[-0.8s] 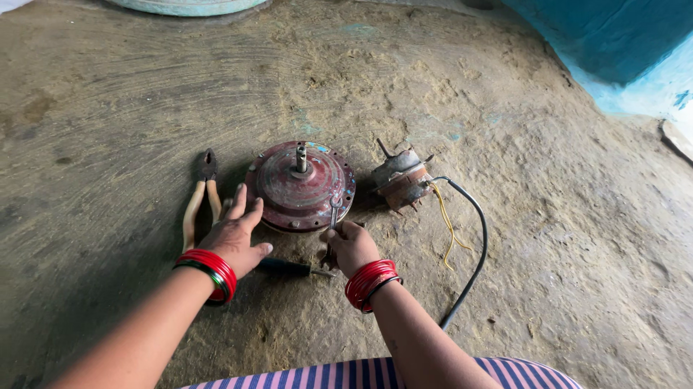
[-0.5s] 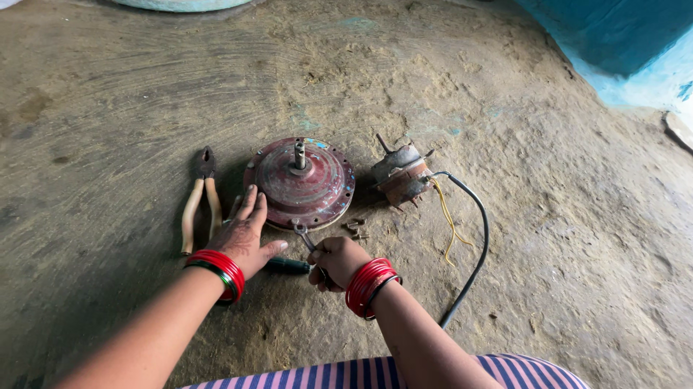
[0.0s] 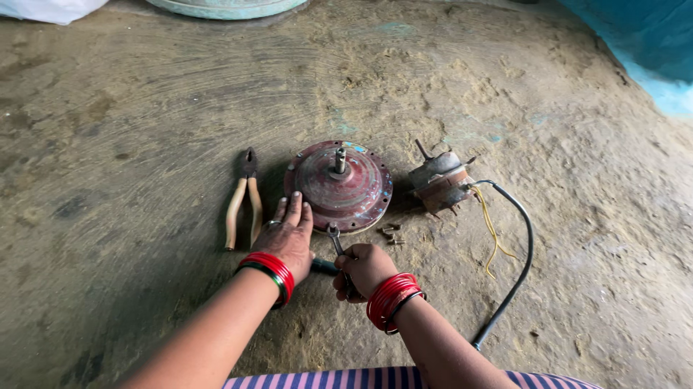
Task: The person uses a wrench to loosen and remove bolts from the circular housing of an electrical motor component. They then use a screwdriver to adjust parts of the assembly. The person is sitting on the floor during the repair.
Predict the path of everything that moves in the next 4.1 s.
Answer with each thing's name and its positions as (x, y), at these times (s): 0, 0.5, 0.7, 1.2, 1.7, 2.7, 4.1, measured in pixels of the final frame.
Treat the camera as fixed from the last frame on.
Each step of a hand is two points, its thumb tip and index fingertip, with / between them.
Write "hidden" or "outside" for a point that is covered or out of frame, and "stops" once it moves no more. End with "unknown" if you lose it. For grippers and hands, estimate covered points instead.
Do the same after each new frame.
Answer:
small metal wrench: (341, 256) (342, 254) (354, 248) (360, 218) (396, 218) (367, 258) (353, 250)
left hand: (311, 248)/(304, 200) (299, 240)/(306, 204) (297, 245)/(307, 202) (301, 251)/(307, 206) (307, 254)/(307, 207) stops
right hand: (340, 258)/(336, 266) (343, 256)/(336, 264) (359, 254)/(351, 257) (366, 219)/(377, 222) (397, 221)/(392, 222) (373, 260)/(374, 258) (357, 256)/(358, 261)

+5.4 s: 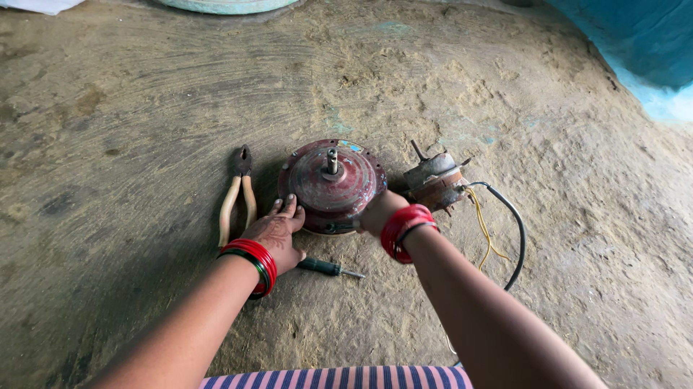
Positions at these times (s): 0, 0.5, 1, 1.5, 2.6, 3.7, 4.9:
small metal wrench: (355, 226) (324, 210) (359, 245) (324, 262) (348, 241) (341, 249) (326, 254)
right hand: (366, 230)/(378, 227) (322, 199)/(322, 182) (361, 257)/(360, 262) (320, 264)/(317, 271) (352, 245)/(355, 252) (347, 250)/(341, 252) (324, 251)/(320, 264)

